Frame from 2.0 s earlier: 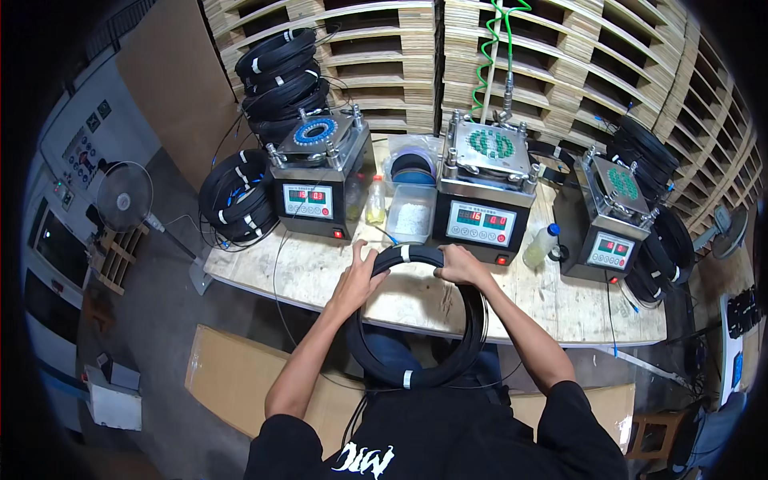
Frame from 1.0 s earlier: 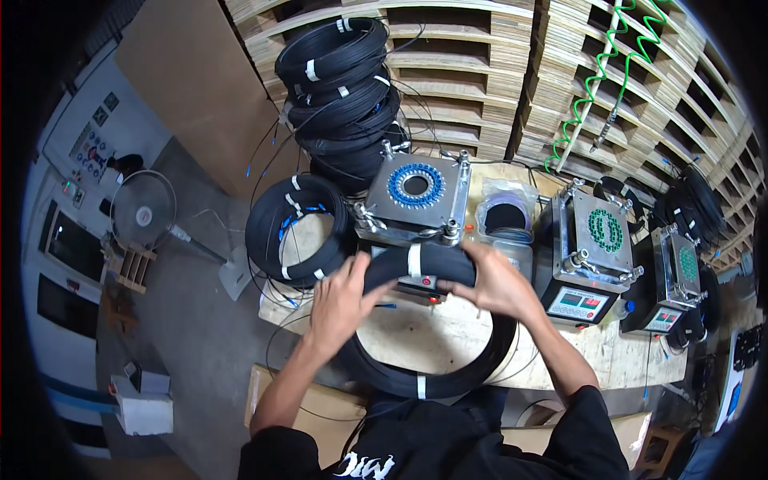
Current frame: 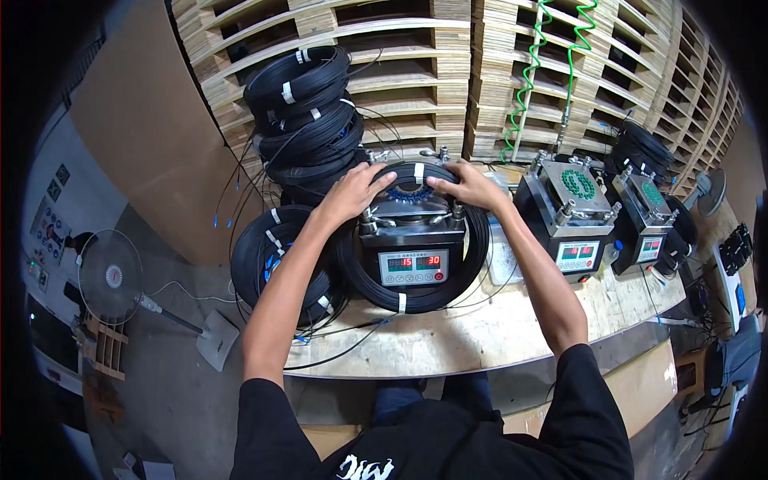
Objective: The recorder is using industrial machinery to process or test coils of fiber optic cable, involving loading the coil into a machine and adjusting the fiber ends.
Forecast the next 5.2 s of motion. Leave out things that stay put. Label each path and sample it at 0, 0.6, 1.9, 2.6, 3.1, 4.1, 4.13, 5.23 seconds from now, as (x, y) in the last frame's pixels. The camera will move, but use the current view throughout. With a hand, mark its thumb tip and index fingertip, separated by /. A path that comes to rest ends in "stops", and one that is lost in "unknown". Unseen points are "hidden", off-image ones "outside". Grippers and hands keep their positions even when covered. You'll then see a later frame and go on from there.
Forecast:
left hand: (393, 177)/(386, 167) (356, 285)/(359, 287) (367, 199)/(370, 200) (381, 153)/(381, 149) (400, 144)/(403, 145) (393, 166)/(394, 160) stops
right hand: (430, 180)/(443, 176) (406, 160)/(410, 155) (402, 157)/(407, 165) (443, 140)/(442, 137) (436, 141)/(431, 137) (430, 167)/(427, 160) (430, 167)/(427, 160) (423, 175)/(422, 165)

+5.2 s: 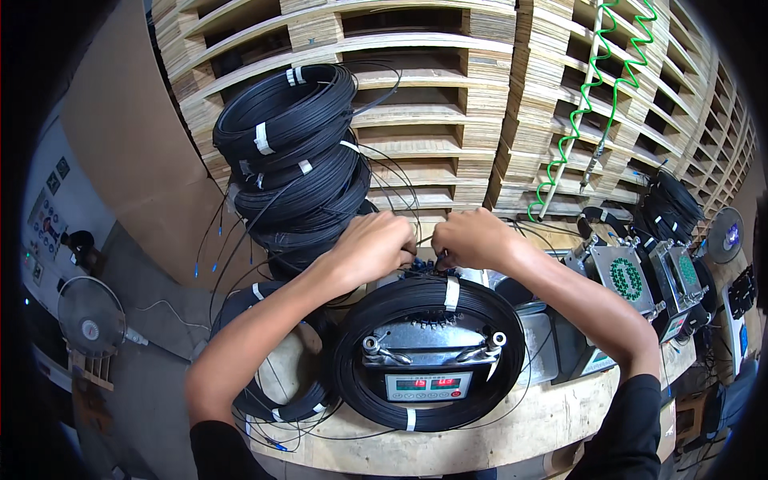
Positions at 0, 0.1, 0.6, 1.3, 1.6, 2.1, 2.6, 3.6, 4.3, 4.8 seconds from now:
metal clamp post with lever: hidden hidden hidden hidden (482, 240) (455, 227) (471, 234) (467, 235) (474, 237) (484, 238)
left hand: (404, 257)/(409, 248) (411, 256)/(412, 248) (423, 242)/(424, 241) (432, 265)/(433, 251) (401, 260)/(409, 263) (393, 237)/(399, 240) (420, 240)/(430, 239) (407, 242)/(419, 242) (394, 209)/(394, 224) (378, 215)/(377, 218)
right hand: (445, 268)/(444, 253) (447, 268)/(445, 253) (450, 260)/(449, 249) (507, 232)/(495, 216) (498, 267)/(485, 246) (443, 223)/(439, 225) (484, 208)/(482, 216) (480, 223)/(472, 210) (460, 259)/(481, 212) (471, 258)/(487, 221)

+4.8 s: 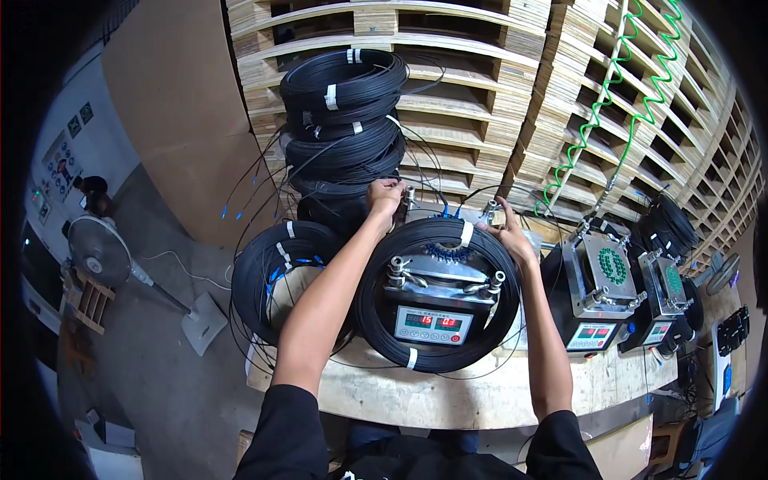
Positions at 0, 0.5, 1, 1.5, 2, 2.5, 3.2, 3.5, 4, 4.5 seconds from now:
left hand: (403, 182)/(401, 185) (397, 175)/(397, 180) (391, 179)/(382, 174) (424, 284)/(412, 271) (415, 297)/(395, 288) (376, 281)/(372, 275) (379, 279)/(373, 278) (372, 276)/(370, 275) stops
right hand: (478, 225)/(495, 200) (475, 224)/(495, 193) (472, 223)/(494, 188) (514, 236)/(518, 214) (502, 292)/(505, 269) (503, 295)/(506, 272) (477, 302)/(488, 271) (478, 307)/(488, 296) (501, 298)/(502, 293) (511, 285)/(523, 273)

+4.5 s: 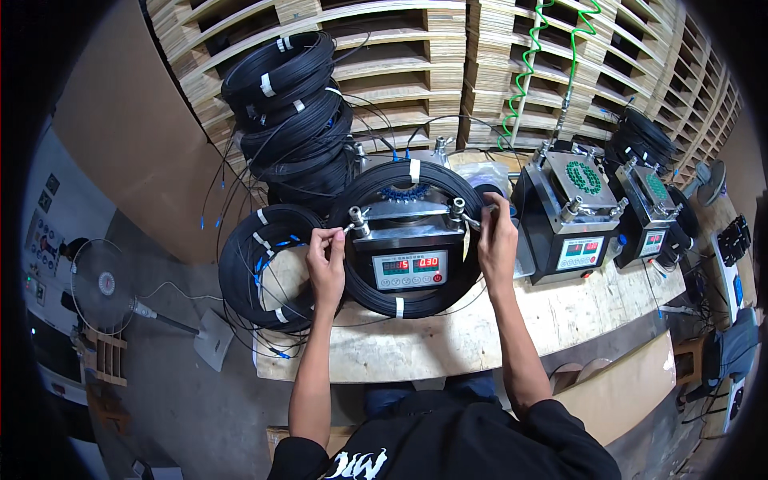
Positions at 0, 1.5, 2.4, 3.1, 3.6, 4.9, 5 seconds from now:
left hand: (340, 234)/(341, 236) (341, 235)/(342, 237) (341, 231)/(342, 233) (317, 242)/(319, 222) (331, 175)/(360, 173) (335, 215)/(337, 195) (339, 212)/(340, 193)
right hand: (479, 212)/(489, 198) (475, 227)/(483, 233) (434, 281)/(446, 241) (497, 237)/(497, 218) (465, 175)/(451, 167) (472, 216)/(468, 205) (467, 221)/(464, 217)

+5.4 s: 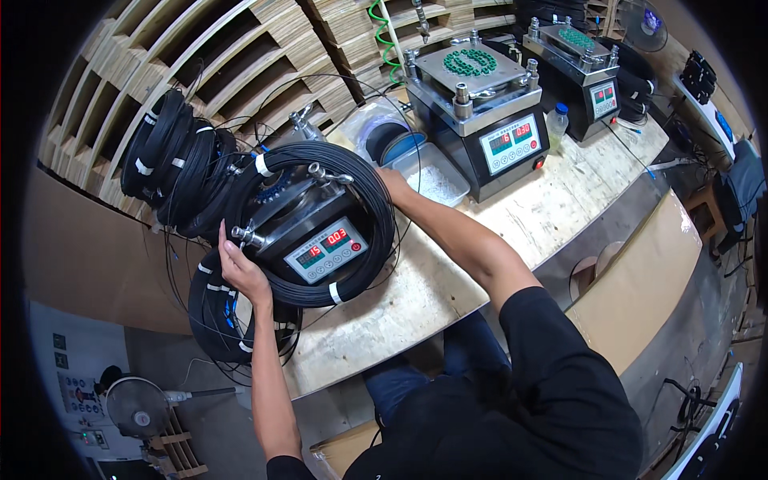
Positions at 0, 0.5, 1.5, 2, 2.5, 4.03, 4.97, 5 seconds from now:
metal clamp post with lever: (242, 170) (242, 170) (242, 170) (242, 170) (243, 172) (223, 182) (239, 174) (239, 174)
left hand: (225, 242)/(222, 223) (225, 242)/(223, 224) (243, 255)/(239, 258) (232, 246)/(235, 247) (228, 164)/(238, 169) (229, 201)/(233, 189) (244, 178)/(250, 171) (244, 179)/(250, 170)
right hand: (364, 188)/(368, 179) (388, 195)/(381, 169) (345, 182)/(354, 161) (349, 158)/(360, 160) (314, 100)/(321, 110) (334, 138)/(323, 130) (293, 120)/(310, 123) (295, 119)/(311, 120)

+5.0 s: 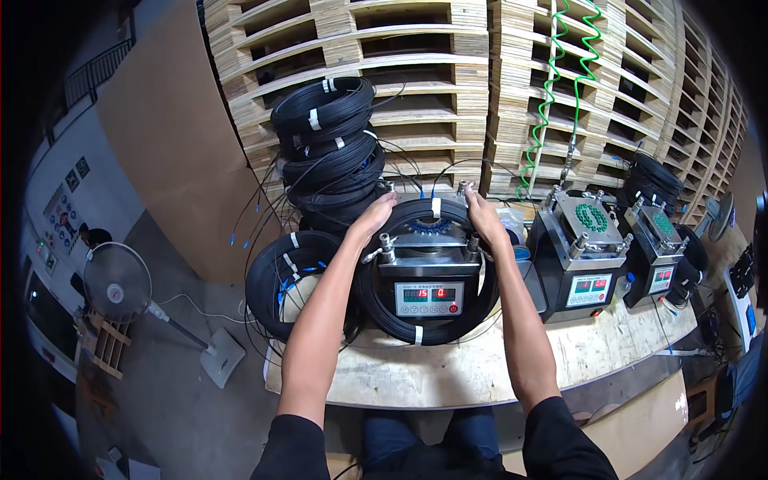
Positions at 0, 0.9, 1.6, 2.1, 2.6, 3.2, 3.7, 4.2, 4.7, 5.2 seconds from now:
left hand: (394, 198)/(398, 194) (395, 195)/(403, 197) (393, 182)/(377, 181) (398, 177)/(380, 182) (390, 178)/(376, 184) (388, 172)/(387, 182) (393, 175)/(390, 183) (400, 180)/(382, 182) (390, 177)/(387, 185) (392, 175)/(391, 185)
right hand: (466, 185)/(467, 192) (457, 173)/(463, 174) (460, 173)/(475, 172) (462, 166)/(475, 163) (456, 172)/(473, 167) (464, 169)/(474, 169) (461, 169)/(473, 170) (461, 172)/(476, 173) (463, 172)/(471, 171) (465, 174)/(476, 179)

